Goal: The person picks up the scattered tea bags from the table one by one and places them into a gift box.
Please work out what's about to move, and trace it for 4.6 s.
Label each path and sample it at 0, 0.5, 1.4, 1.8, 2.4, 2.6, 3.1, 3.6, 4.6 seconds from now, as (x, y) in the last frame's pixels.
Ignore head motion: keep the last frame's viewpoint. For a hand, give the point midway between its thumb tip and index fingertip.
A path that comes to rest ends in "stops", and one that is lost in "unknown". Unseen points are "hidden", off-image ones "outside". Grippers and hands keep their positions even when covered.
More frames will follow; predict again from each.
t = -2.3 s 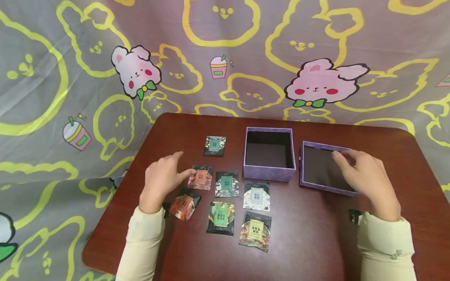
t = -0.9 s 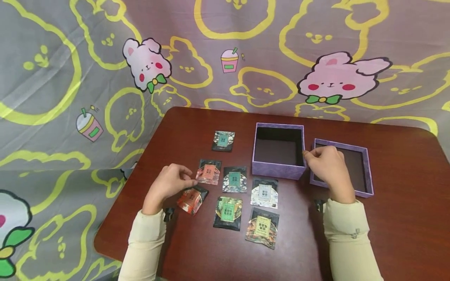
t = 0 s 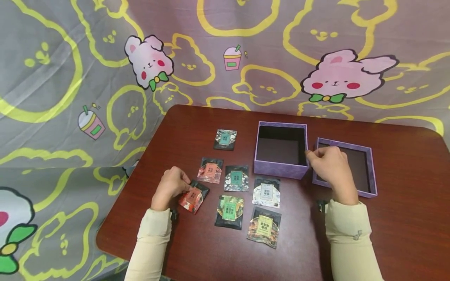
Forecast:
red-orange and black tea bag: (193, 197) (193, 195) (193, 198) (194, 193) (203, 176) (208, 172) (216, 165) (223, 157) (240, 145)
left hand: (189, 188) (193, 181) (191, 182) (189, 177) (198, 160) (202, 156) (208, 149) (215, 143) (232, 131)

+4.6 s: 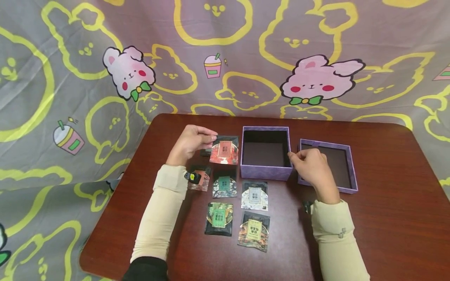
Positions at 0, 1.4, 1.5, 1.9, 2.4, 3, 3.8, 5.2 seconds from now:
red-orange and black tea bag: (224, 150) (253, 145) (253, 146) (258, 145) (256, 155) stops
left hand: (216, 137) (245, 132) (244, 132) (248, 131) (238, 128) (220, 131) (201, 147) (191, 164)

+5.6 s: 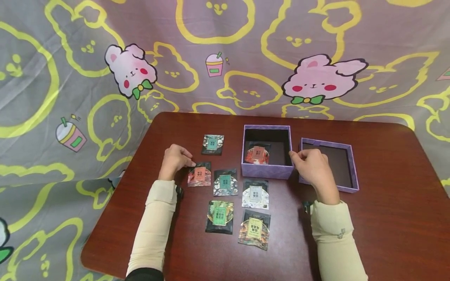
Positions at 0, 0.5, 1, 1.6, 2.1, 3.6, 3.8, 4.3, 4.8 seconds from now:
salmon-pink and black tea bag: (200, 174) (200, 172) (200, 173) (200, 171) (197, 166) (216, 149) (219, 148) (229, 144) (238, 144)
left hand: (192, 162) (192, 164) (193, 165) (190, 161) (188, 155) (207, 137) (211, 136) (220, 133) (228, 132)

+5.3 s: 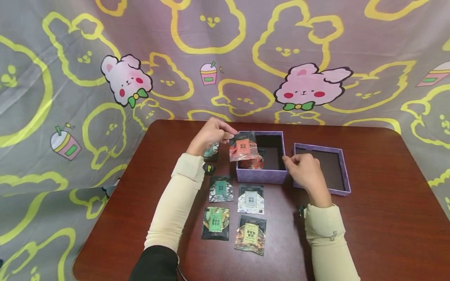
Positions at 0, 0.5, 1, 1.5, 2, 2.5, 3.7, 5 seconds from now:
salmon-pink and black tea bag: (243, 146) (253, 146) (255, 145) (254, 158) stops
left hand: (235, 134) (244, 134) (247, 132) (242, 132) (235, 136) (231, 140) (230, 159) (229, 174)

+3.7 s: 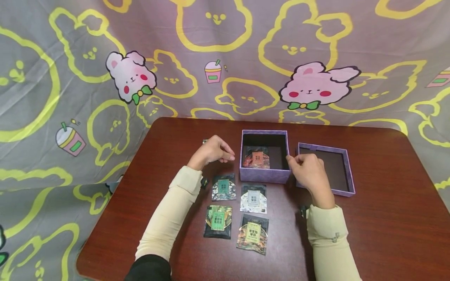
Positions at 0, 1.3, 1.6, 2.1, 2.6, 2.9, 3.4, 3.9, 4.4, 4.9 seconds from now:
dark teal floral tea bag: (224, 187) (224, 187) (224, 187) (224, 187) (224, 187) (223, 186) (225, 185) (224, 182) (221, 177) (221, 170)
left hand: (234, 158) (232, 173) (232, 174) (231, 176) (229, 174) (229, 171) (230, 169) (226, 165) (224, 160) (225, 155)

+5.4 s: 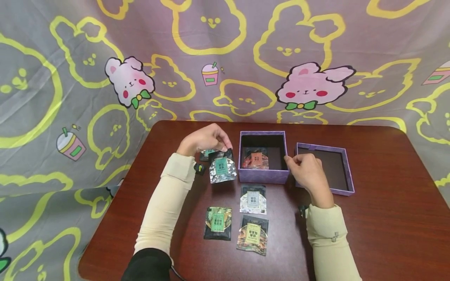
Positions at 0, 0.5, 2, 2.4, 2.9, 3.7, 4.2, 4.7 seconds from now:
dark teal floral tea bag: (222, 166) (229, 160) (246, 149) (249, 147) (253, 146) (264, 141) (266, 157) (266, 157)
left hand: (227, 150) (234, 144) (252, 134) (255, 131) (258, 130) (262, 129) (261, 128) (250, 127)

